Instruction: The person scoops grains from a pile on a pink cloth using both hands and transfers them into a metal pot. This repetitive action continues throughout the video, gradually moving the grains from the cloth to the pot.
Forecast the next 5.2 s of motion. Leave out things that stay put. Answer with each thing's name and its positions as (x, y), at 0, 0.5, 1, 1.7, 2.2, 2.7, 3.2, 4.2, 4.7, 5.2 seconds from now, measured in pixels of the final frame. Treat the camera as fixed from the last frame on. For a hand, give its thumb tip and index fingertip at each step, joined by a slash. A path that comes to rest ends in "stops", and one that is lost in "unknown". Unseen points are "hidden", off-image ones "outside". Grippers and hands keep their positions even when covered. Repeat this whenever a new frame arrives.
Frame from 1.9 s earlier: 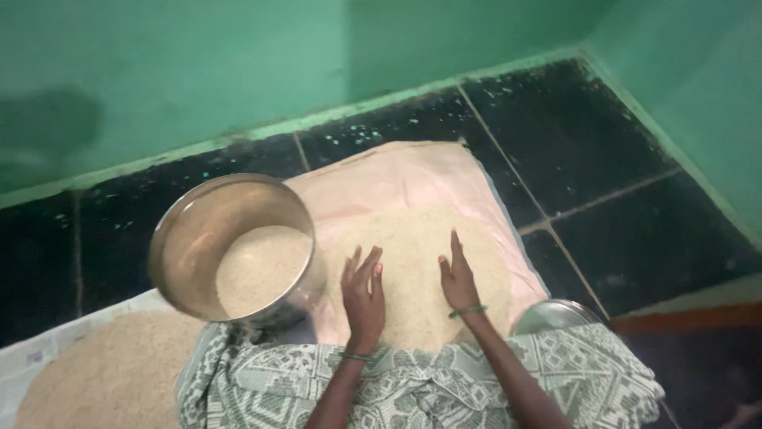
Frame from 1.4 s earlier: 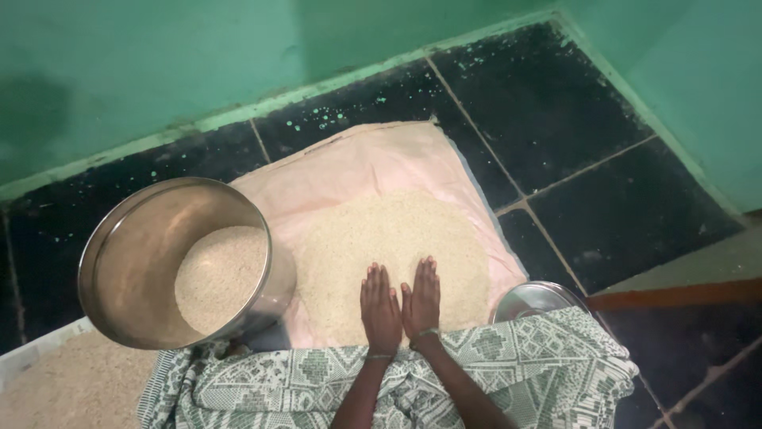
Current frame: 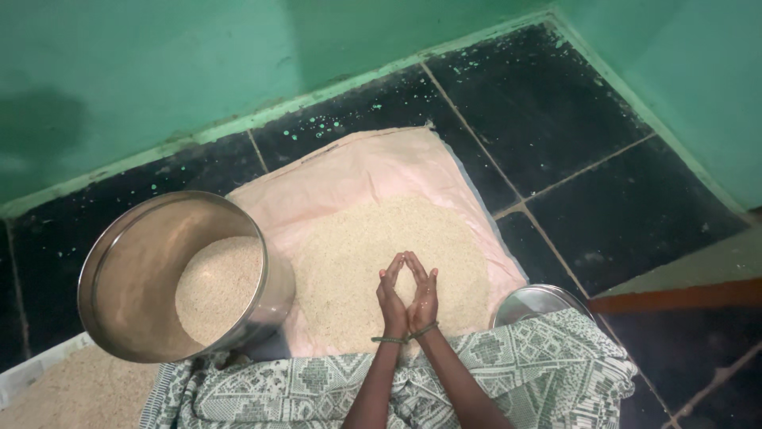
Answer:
pale rice grains: (406, 284) (417, 286) (387, 289) (202, 296) (214, 300) stops
left hand: (383, 271)/(400, 257) (393, 271)/(414, 254) (357, 271)/(380, 245) (163, 272)/(153, 242) (187, 254)/(158, 267) (171, 284)/(173, 270) (172, 281)/(167, 282) (174, 271)/(189, 282) (224, 258)/(216, 268) (385, 255)/(380, 273)
right hand: (435, 270)/(409, 254) (444, 269)/(424, 250) (421, 268)/(396, 240) (189, 257)/(167, 250) (207, 237)/(174, 262) (208, 261)/(208, 248) (223, 253)/(226, 246) (222, 247)/(204, 257) (273, 248)/(271, 237) (437, 240)/(415, 258)

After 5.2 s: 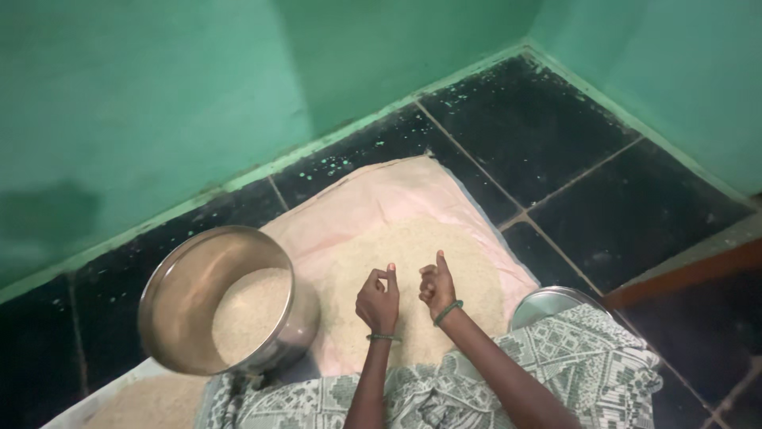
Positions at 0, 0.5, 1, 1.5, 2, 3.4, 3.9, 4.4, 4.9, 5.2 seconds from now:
pale rice grains: (411, 286) (411, 286) (407, 271) (416, 292) (422, 296) (258, 270) (408, 296) stops
left hand: (393, 265)/(390, 284) (388, 258)/(376, 243) (397, 265)/(398, 253) (387, 281)/(401, 267) (390, 285)/(409, 271) (174, 300)/(193, 263) (237, 299)/(234, 294) (244, 289)/(226, 272) (364, 277)/(356, 268) (360, 285)/(345, 269)
right hand: (440, 250)/(422, 269) (416, 253)/(421, 237) (405, 264)/(406, 249) (422, 271)/(412, 265) (430, 277)/(418, 268) (234, 257)/(200, 261) (232, 273)/(229, 271) (238, 282)/(230, 267) (435, 250)/(432, 248) (443, 261)/(452, 244)

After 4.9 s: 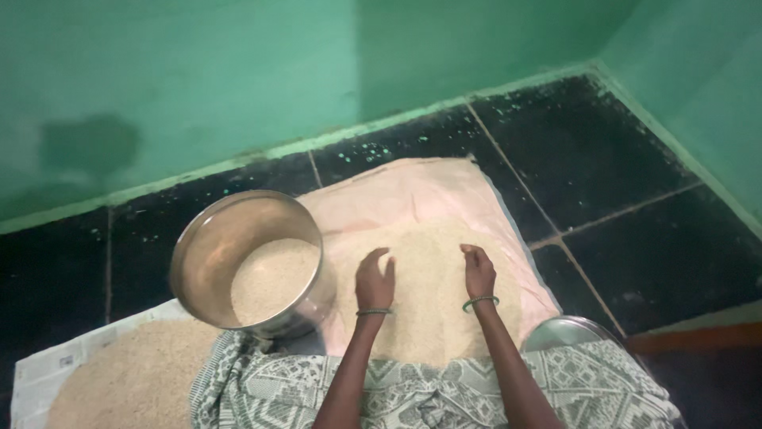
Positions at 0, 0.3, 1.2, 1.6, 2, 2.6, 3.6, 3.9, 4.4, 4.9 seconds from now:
pale rice grains: (426, 290) (426, 290) (434, 289) (434, 295) (441, 292) (443, 278) (304, 230) (285, 246) (304, 252) (439, 286)
left hand: (393, 261)/(385, 252) (384, 269)/(371, 251) (426, 267)/(426, 258) (415, 277)/(424, 268) (425, 277)/(435, 266) (428, 258)/(438, 245) (231, 241)/(252, 207) (226, 249)/(237, 226) (254, 244)/(265, 234) (261, 240)/(262, 236)
right hand: (466, 248)/(463, 245) (471, 260)/(482, 246) (442, 265)/(435, 258) (457, 278)/(437, 270) (461, 281)/(446, 269) (475, 264)/(454, 249) (303, 216)/(271, 206) (271, 232)/(247, 229) (288, 228)/(269, 231) (277, 228)/(260, 241)

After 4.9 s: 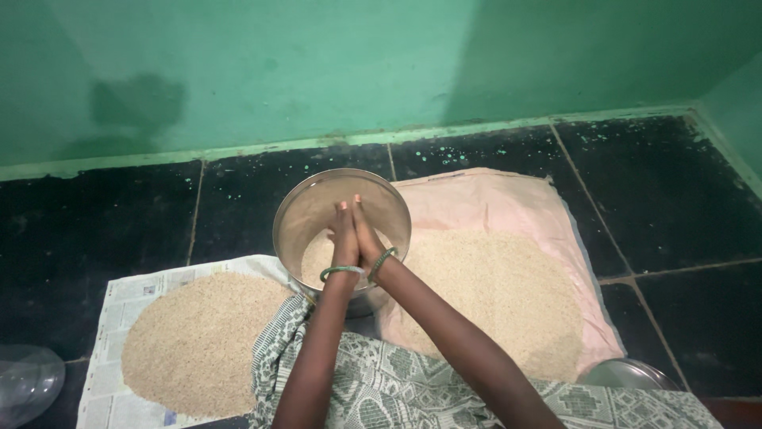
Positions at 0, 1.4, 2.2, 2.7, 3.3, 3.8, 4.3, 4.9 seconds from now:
pale rice grains: (482, 298) (482, 298) (476, 285) (482, 303) (489, 309) (505, 291) (491, 273) (376, 242)
left hand: (340, 209)/(337, 208) (487, 254)/(483, 240) (495, 263)/(497, 252) (496, 289)/(497, 275) (494, 289)/(503, 280) (511, 274)/(518, 260) (487, 257)/(499, 240) (364, 212)/(362, 201)
right hand: (361, 200)/(338, 211) (535, 268)/(538, 258) (497, 266)/(499, 255) (506, 287)/(503, 278) (520, 297)/(506, 284) (545, 280)/(525, 263) (530, 261)/(509, 241) (377, 210)/(358, 206)

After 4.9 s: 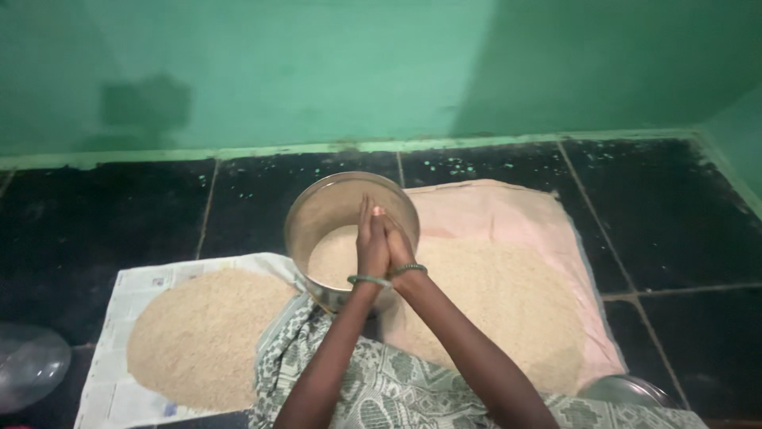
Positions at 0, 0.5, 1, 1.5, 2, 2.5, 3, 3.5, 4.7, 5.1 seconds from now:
pale rice grains: (383, 242) (488, 302) (488, 302) (488, 302) (488, 302) (488, 302) (497, 275) (503, 273) (528, 293) (550, 264)
left hand: (374, 210)/(372, 200) (353, 220)/(333, 200) (362, 210)/(345, 199) (363, 205)/(339, 195) (382, 207)/(367, 191) (471, 307)/(469, 289) (486, 276)/(483, 257) (489, 279)/(490, 262) (487, 284)/(504, 275) (491, 254)/(510, 245)
right hand: (387, 208)/(368, 204) (364, 223)/(368, 211) (378, 205)/(371, 203) (403, 198)/(382, 183) (467, 323)/(488, 294) (486, 308)/(510, 290) (494, 270)/(505, 253) (493, 278)/(495, 261) (544, 302)/(522, 280) (552, 280)/(529, 256)

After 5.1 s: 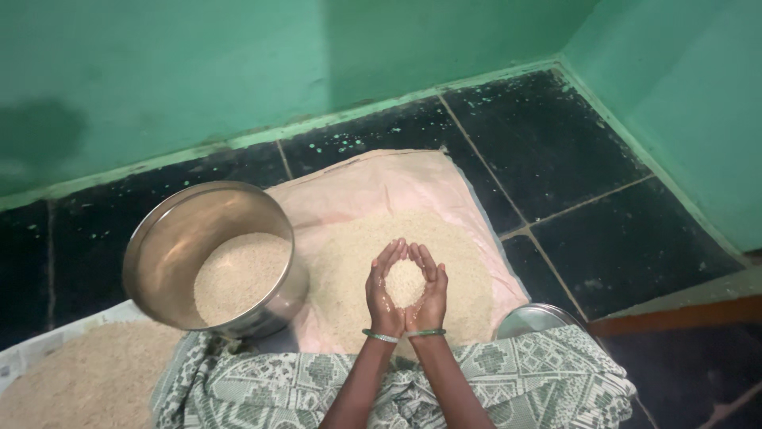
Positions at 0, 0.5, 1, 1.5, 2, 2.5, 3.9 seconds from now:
pale rice grains: (405, 282) (218, 320) outside outside outside outside (400, 258)
left hand: (375, 260)/(396, 243) (253, 250)/(278, 217) (227, 253)/(215, 237) (233, 254)/(226, 265) (227, 269)/(221, 240) (221, 247)/(217, 226) (394, 273)/(388, 253)
right hand: (442, 268)/(419, 248) (343, 231)/(307, 215) (255, 223)/(239, 234) (251, 244)/(257, 235) (244, 247)/(252, 239) (230, 239)/(235, 219) (400, 268)/(406, 250)

